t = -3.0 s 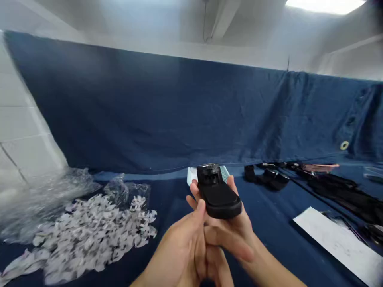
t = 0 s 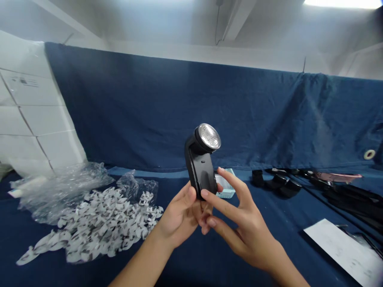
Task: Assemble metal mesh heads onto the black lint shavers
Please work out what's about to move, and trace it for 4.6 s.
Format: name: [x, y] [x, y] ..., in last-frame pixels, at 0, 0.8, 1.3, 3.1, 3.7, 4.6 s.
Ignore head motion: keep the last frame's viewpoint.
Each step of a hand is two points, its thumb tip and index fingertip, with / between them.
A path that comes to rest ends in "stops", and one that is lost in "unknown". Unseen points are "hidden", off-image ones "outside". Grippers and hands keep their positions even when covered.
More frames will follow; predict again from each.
black lint shaver with metal mesh head: [201, 162] [212, 167] [202, 166] [131, 206] [138, 196] [145, 196]
black lint shaver body without mesh head: hidden hidden hidden [186, 173] [183, 164] [203, 181]
left hand: [196, 185]/[214, 182] [219, 205]/[220, 182] [183, 182]/[216, 187] [127, 184]/[150, 169] [137, 176]/[150, 167] [154, 171]/[161, 169]
right hand: [212, 216]/[204, 193] [219, 210]/[218, 183] [233, 205]/[234, 179] unknown

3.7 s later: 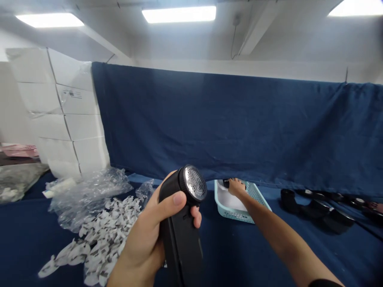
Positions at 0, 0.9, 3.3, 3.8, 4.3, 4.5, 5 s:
black lint shaver with metal mesh head: [183, 223] [187, 215] outside outside outside stops
black lint shaver body without mesh head: [228, 183] [312, 232] hidden hidden hidden hidden hidden
left hand: [183, 197]/[187, 184] [200, 193]/[200, 187] outside unknown
right hand: [228, 186]/[230, 182] [268, 206]/[269, 206] unknown

